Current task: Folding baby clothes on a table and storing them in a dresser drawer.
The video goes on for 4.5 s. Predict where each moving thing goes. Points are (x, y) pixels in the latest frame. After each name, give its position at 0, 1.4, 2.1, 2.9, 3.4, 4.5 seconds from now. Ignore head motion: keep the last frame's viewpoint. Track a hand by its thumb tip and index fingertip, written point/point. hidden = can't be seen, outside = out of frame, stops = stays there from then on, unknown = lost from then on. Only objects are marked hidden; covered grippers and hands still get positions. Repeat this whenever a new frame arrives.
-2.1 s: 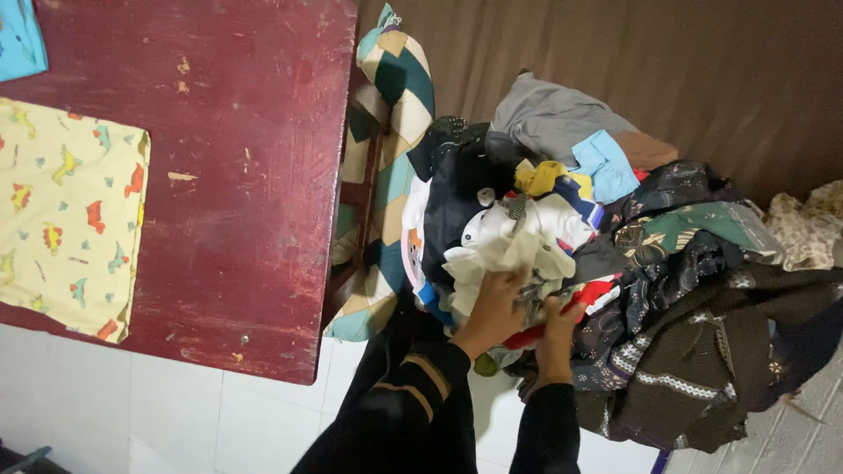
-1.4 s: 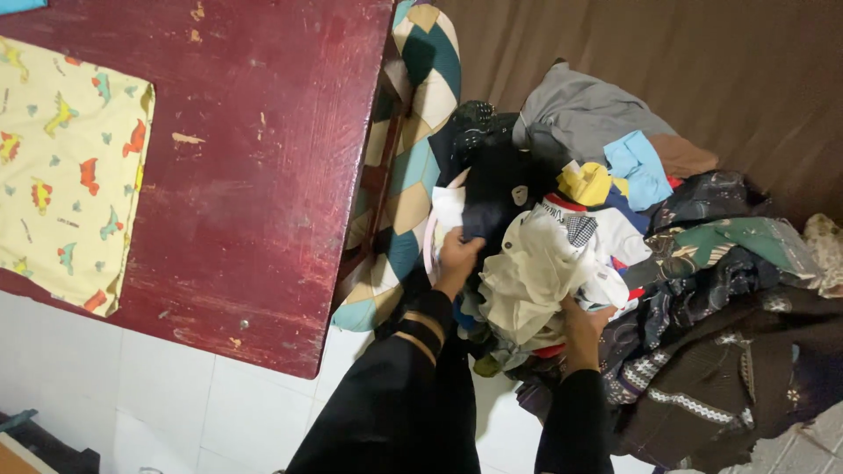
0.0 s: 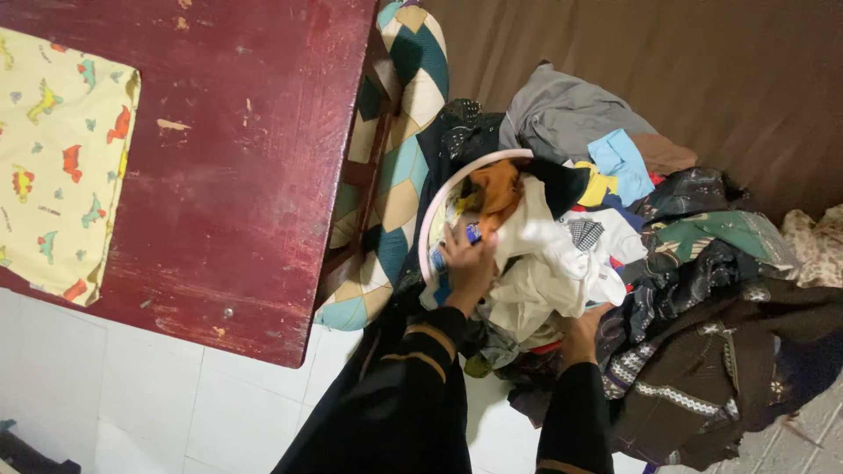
bunch of beige, white and red clothes: (558, 274) (571, 271) (581, 269) (533, 253) (490, 232) (508, 229)
plain black garment: (558, 184) (575, 184) (576, 185) (534, 172) hidden hidden
white and rust-orange garment: (508, 208) (526, 218) (534, 223) (477, 218) hidden (427, 220)
left hand: (495, 238)/(492, 244) (502, 256)/(496, 239) (556, 306)/(541, 263) (476, 268)/(479, 228) (428, 240)/(404, 223) (479, 269)/(480, 250)
right hand: (584, 283)/(606, 280) (588, 282)/(614, 273) (597, 285)/(607, 284) (542, 282)/(579, 280) (435, 267)/(454, 225) (476, 248)/(549, 214)

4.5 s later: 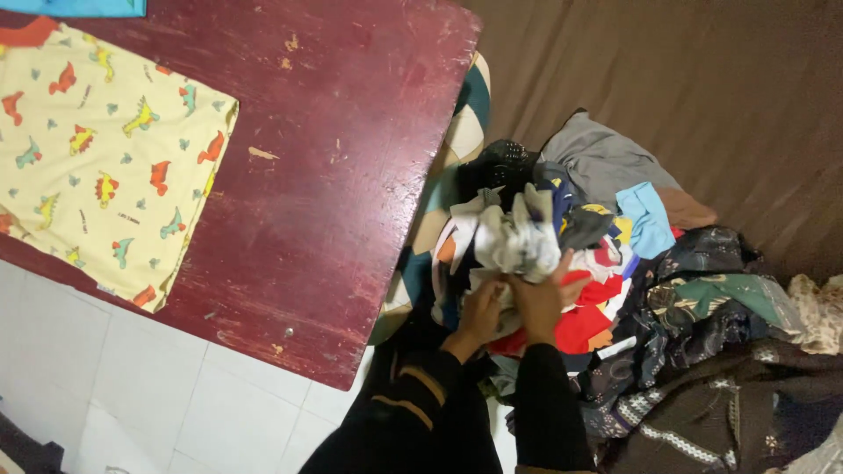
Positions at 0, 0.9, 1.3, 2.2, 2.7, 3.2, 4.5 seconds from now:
bunch of beige, white and red clothes: (527, 257) (541, 279) (540, 284) (486, 325) stops
white and rust-orange garment: (452, 241) (463, 225) (466, 225) hidden hidden hidden hidden
left hand: (498, 294)/(500, 275) (455, 246)/(447, 242) (467, 250)/(457, 228) outside unknown
right hand: (499, 274)/(572, 249) (535, 290)/(583, 274) (531, 292)/(579, 276) (393, 459)/(394, 420) unknown

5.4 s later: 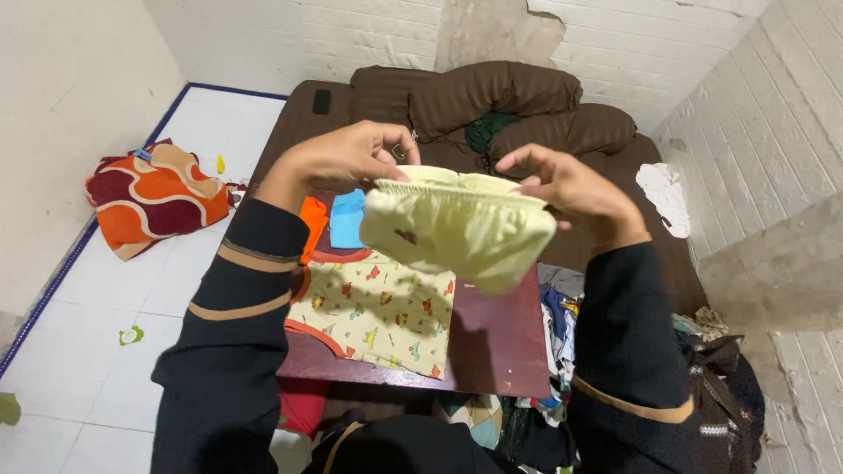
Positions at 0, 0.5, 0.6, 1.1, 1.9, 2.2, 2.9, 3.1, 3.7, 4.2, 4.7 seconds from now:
pale yellow baby shorts: (456, 229) (447, 228) (438, 227) (458, 259) (419, 296) (422, 299) (431, 257) (437, 262) (423, 292) stops
left hand: (409, 182)/(417, 171) (398, 155)/(395, 186) (400, 195)/(383, 197) (395, 278)/(403, 269) (381, 311)/(368, 308) (379, 316)/(368, 313) (382, 247)/(383, 230) (373, 280)/(380, 272) (380, 316)/(376, 316) (387, 291)/(378, 293) (379, 274)/(380, 274)
right hand: (516, 191)/(500, 174) (521, 163)/(508, 188) (514, 189)/(511, 208) (485, 234)/(480, 219) (454, 328)/(460, 330) (446, 350)/(456, 354) (482, 268)/(505, 247) (477, 304)/(488, 281) (464, 340)/(477, 328) (450, 311)/(464, 312) (457, 311)/(481, 296)

